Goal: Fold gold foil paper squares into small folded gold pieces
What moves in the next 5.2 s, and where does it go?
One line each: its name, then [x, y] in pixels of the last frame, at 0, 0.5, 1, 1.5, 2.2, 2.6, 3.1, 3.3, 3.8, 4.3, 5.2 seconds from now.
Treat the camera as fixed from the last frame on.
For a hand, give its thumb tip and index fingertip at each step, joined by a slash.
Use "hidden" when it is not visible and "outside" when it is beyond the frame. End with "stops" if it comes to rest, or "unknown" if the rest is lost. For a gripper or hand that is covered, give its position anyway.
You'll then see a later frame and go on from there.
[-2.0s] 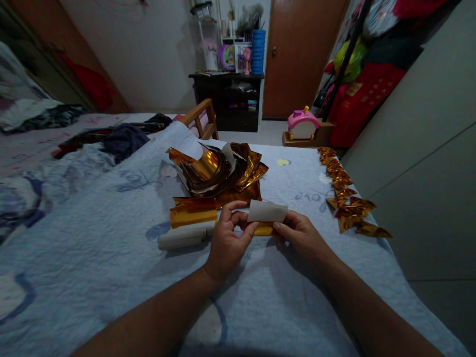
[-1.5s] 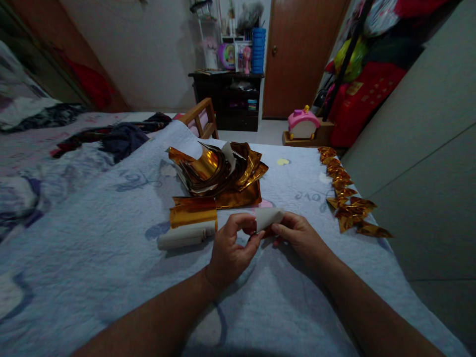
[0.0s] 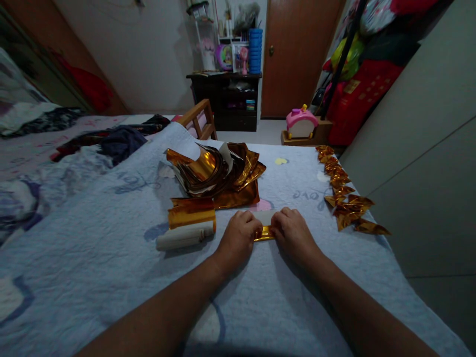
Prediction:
left hand: [256, 230]/[262, 235] [258, 234]/[261, 234] [257, 237]/[262, 234] [256, 236]/[263, 235] [261, 235]/[262, 234] [261, 236]/[260, 232] [251, 238]/[259, 228] [249, 238]/[259, 230] [253, 237]/[258, 215] [261, 218]/[259, 213] [256, 214]/[255, 206]
right hand: [276, 225]/[272, 229] [268, 228]/[268, 231] [262, 234]/[268, 227] [279, 233]/[277, 215] [269, 232]/[267, 236] [267, 230]/[266, 235] [274, 232]/[270, 235] [275, 225]/[273, 216] [275, 228]/[270, 207] [271, 227]/[266, 206] [263, 236]/[262, 239]

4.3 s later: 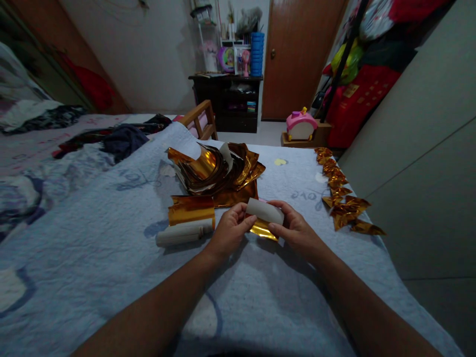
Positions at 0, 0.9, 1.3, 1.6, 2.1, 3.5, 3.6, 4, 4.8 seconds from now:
gold foil paper square with white back: [264, 218] [257, 223] [257, 230] [260, 231] stops
left hand: [260, 217]/[258, 212] [254, 213]/[254, 205] [251, 222]/[257, 217] [254, 235]/[260, 238] [257, 245]/[258, 245] [259, 237]/[258, 244] stops
right hand: [269, 225]/[264, 205] [261, 234]/[260, 237] [260, 243]/[258, 246] [262, 243]/[258, 247] [266, 241]/[262, 247] [269, 236]/[269, 246] [269, 237]/[269, 246] [271, 240]/[267, 245] [268, 236]/[269, 244]

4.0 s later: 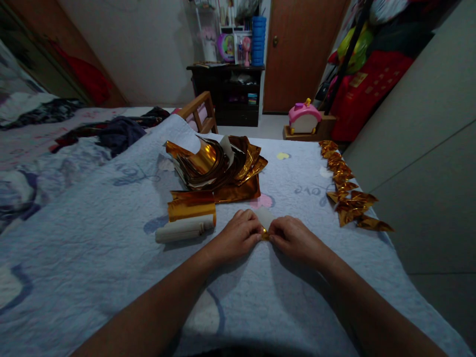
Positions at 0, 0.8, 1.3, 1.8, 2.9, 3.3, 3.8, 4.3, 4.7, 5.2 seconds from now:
left hand: [262, 235]/[261, 240] [262, 233]/[261, 238] [261, 232]/[259, 238] [261, 232]/[259, 238] [263, 235]/[259, 236] [262, 235]/[258, 235] [259, 236]/[260, 235] [259, 235]/[261, 235] [257, 236]/[260, 232] [259, 239]/[266, 204]
right hand: [274, 236]/[270, 241] [270, 232]/[272, 240] [270, 231]/[272, 240] [270, 231]/[272, 238] [269, 231]/[272, 236] [267, 233]/[267, 233] [263, 232]/[268, 230] [270, 235]/[265, 215] [276, 236]/[266, 212] [272, 237]/[266, 203]

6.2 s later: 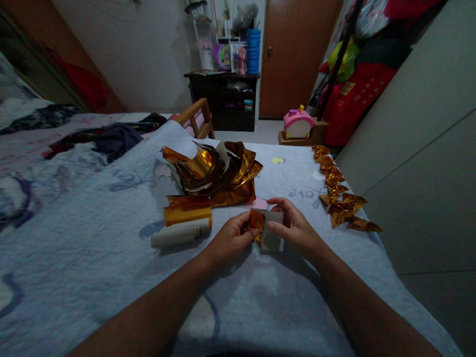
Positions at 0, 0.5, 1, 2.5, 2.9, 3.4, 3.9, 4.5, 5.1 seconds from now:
gold foil paper square with white back: [266, 228] [266, 240] [261, 240] [260, 244] stops
left hand: [265, 231]/[268, 224] [264, 232]/[263, 219] [257, 233]/[258, 227] [259, 231]/[256, 230] [260, 232]/[258, 230] [262, 234]/[259, 231] [263, 238]/[260, 237] [262, 237]/[260, 237] [263, 236]/[261, 232]
right hand: [266, 224]/[267, 205] [267, 221]/[264, 222] [270, 226]/[267, 229] [265, 226]/[262, 230] [264, 229]/[261, 231] [264, 230]/[261, 233] [264, 231]/[263, 235] [263, 231]/[266, 237] [266, 229]/[263, 229]

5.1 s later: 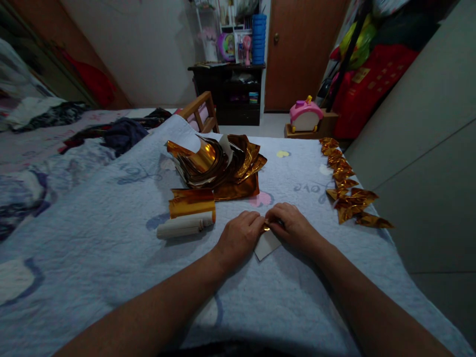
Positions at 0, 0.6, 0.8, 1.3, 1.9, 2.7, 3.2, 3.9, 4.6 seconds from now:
left hand: [267, 230]/[265, 226] [268, 229]/[264, 228] [267, 230]/[264, 228] [267, 228]/[264, 227] [266, 231]/[264, 228] [264, 232]/[264, 230] [265, 233]/[265, 234] [263, 235]/[267, 232] [263, 235]/[264, 237]
right hand: [270, 223]/[266, 224] [267, 222]/[269, 229] [265, 223]/[269, 231] [264, 226]/[269, 230] [265, 227]/[267, 231] [268, 226]/[269, 234] [277, 230]/[272, 235] [272, 215]/[268, 204] [277, 219]/[270, 198]

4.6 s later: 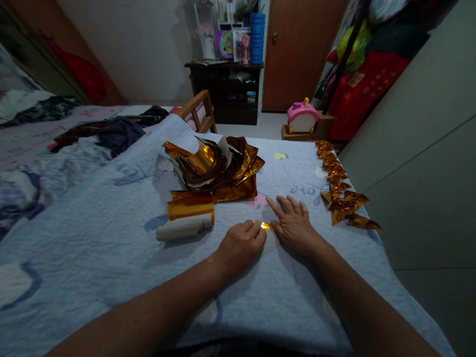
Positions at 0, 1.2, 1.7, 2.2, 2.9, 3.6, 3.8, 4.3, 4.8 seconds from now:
gold foil paper square with white back: [267, 234] [261, 239] [264, 241] [261, 224] [257, 228] [256, 225] stops
left hand: [260, 236]/[261, 237] [258, 224]/[260, 227] [259, 222]/[253, 231] [252, 212]/[251, 218] [251, 217]/[252, 221] [256, 234]/[256, 231] [254, 233]/[255, 231] stops
right hand: [274, 220]/[267, 200] [269, 225]/[270, 228] [267, 221]/[268, 229] [280, 239]/[261, 212] [264, 236]/[257, 241] [260, 232]/[257, 237] [260, 231]/[259, 234] stops

